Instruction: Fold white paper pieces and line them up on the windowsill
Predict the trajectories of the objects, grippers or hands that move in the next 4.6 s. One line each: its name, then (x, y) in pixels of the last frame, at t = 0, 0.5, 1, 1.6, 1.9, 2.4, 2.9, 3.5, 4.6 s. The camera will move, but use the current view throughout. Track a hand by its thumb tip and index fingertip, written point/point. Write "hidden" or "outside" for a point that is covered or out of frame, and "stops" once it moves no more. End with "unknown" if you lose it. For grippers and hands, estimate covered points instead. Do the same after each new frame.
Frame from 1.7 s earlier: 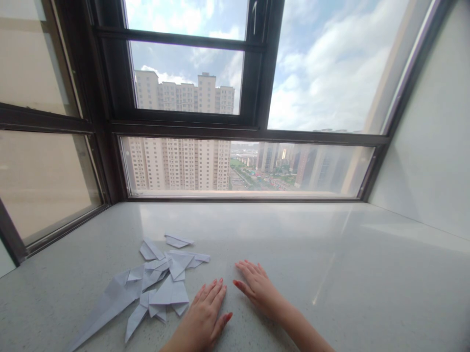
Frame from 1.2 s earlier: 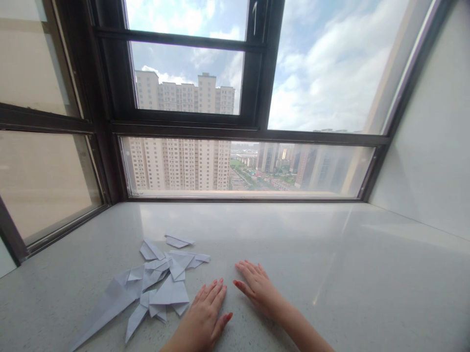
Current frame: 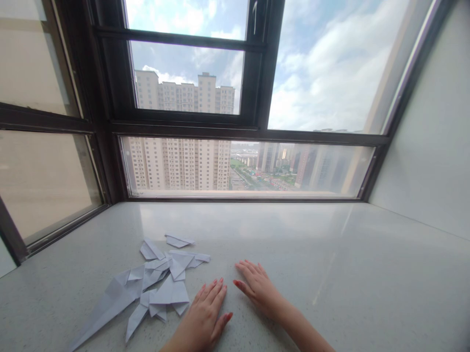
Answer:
triangular folded white paper plane: (180, 262) (180, 262) (180, 262) (182, 261) (215, 267) (227, 288) (231, 284) (239, 267) (229, 285)
triangular folded white paper plane: (170, 292) (170, 292) (170, 292) (170, 292) (170, 292) (173, 299) (181, 290) (210, 264) (217, 293)
left hand: (228, 318)/(230, 290) (226, 317)/(231, 290) (183, 277)/(186, 259) (176, 275)/(187, 262) (209, 285)/(216, 275) (182, 271)/(176, 269) (186, 266)/(185, 260) (199, 267)/(194, 271) (209, 288)/(222, 283)

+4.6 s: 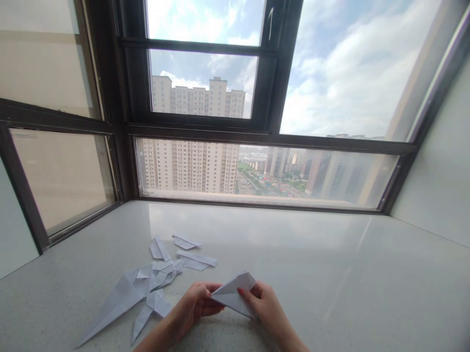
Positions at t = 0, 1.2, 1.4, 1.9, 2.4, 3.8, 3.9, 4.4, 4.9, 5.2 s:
triangular folded white paper plane: (236, 293) (234, 291) (236, 292) (234, 292) (234, 292) (246, 313) (246, 313) hidden hidden hidden
long triangular folded white paper plane: (119, 301) (119, 301) (119, 301) (119, 301) (112, 293) (238, 290) (239, 289) (241, 293) (237, 287) (233, 296)
left hand: (215, 294)/(228, 290) (222, 290)/(227, 286) (223, 292)/(229, 288) (124, 276)/(108, 277) (104, 309)/(90, 319) (225, 290)/(230, 279) (225, 291)/(230, 279) (228, 296)/(235, 298) (228, 292)/(234, 296) (230, 301)/(239, 315)

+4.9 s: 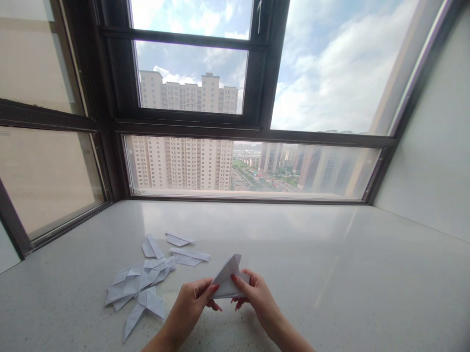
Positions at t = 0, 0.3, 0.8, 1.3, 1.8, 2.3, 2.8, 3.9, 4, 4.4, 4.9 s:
long triangular folded white paper plane: (230, 280) (226, 288) (217, 296) (221, 299) (228, 295) (244, 265) (264, 246) (263, 245) (263, 246) (260, 247) (259, 248)
left hand: (220, 285)/(227, 288) (222, 293)/(232, 306) (231, 311)/(229, 321) (232, 311)/(235, 331) (232, 307)/(239, 325) (229, 296)/(236, 324) (230, 300)/(238, 331) stops
right hand: (235, 276)/(232, 282) (231, 285)/(233, 292) (222, 302)/(227, 305) (222, 300)/(225, 300) (229, 292)/(237, 295) (247, 257)/(251, 266) (269, 244)/(271, 246) (272, 239)/(272, 235) (271, 241)/(266, 237) (268, 247)/(260, 246) (263, 249)/(258, 248)

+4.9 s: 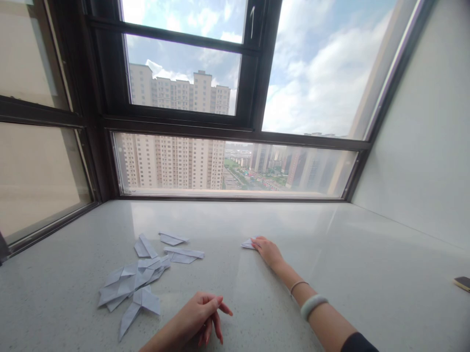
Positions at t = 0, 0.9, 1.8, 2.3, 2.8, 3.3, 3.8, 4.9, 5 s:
trapezoid folded white paper: (184, 255) (184, 255) (184, 255) (184, 253) (212, 240) (223, 261) (225, 257) (211, 277) (211, 278)
trapezoid folded white paper: (172, 240) (172, 240) (172, 240) (172, 240) (172, 240) (172, 240) (197, 264) (200, 287) (200, 287)
left hand: (225, 295)/(232, 320) (225, 294)/(231, 321) (214, 282)/(219, 293) (197, 260)/(200, 250) (209, 249)/(216, 243) (194, 242)/(196, 233) (199, 277)/(207, 267) (208, 292)/(199, 277) (207, 293)/(200, 276)
right hand: (254, 245)/(250, 245) (256, 232)/(252, 233) (222, 287)/(215, 277) (223, 287)/(215, 277) (228, 268)/(229, 252) (230, 264)/(229, 273) (233, 260)/(230, 269) (223, 278)/(221, 281) (222, 281)/(220, 282)

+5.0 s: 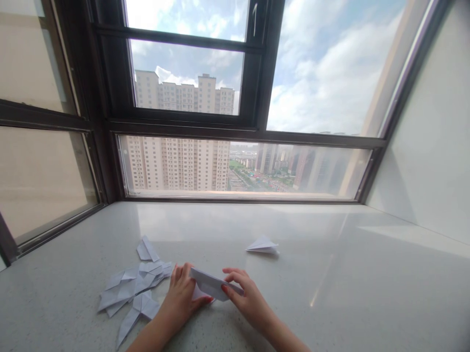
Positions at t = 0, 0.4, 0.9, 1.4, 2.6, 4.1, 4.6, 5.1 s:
trapezoid folded white paper: (212, 285) (214, 277) (221, 267) (221, 269) (217, 284) (221, 277) (221, 277) (226, 282)
trapezoid folded white paper: (201, 294) (205, 288) (203, 275) (206, 281) (208, 279) hidden hidden hidden
trapezoid folded white paper: (147, 249) (147, 249) (147, 249) (147, 249) (147, 249) (149, 247) (196, 246) (222, 269)
left hand: (209, 300)/(202, 281) (206, 284)/(206, 274) (204, 266)/(212, 270) (216, 285)/(215, 273) (212, 276)/(221, 273) (150, 235)/(147, 230) (191, 247)/(186, 253) (217, 274)/(209, 284)
right hand: (225, 288)/(222, 289) (223, 284)/(221, 292) (231, 274)/(226, 280) (234, 274)/(227, 271) (228, 278)/(227, 272) (234, 270)/(232, 278) (233, 271)/(232, 277) (233, 275)/(231, 276)

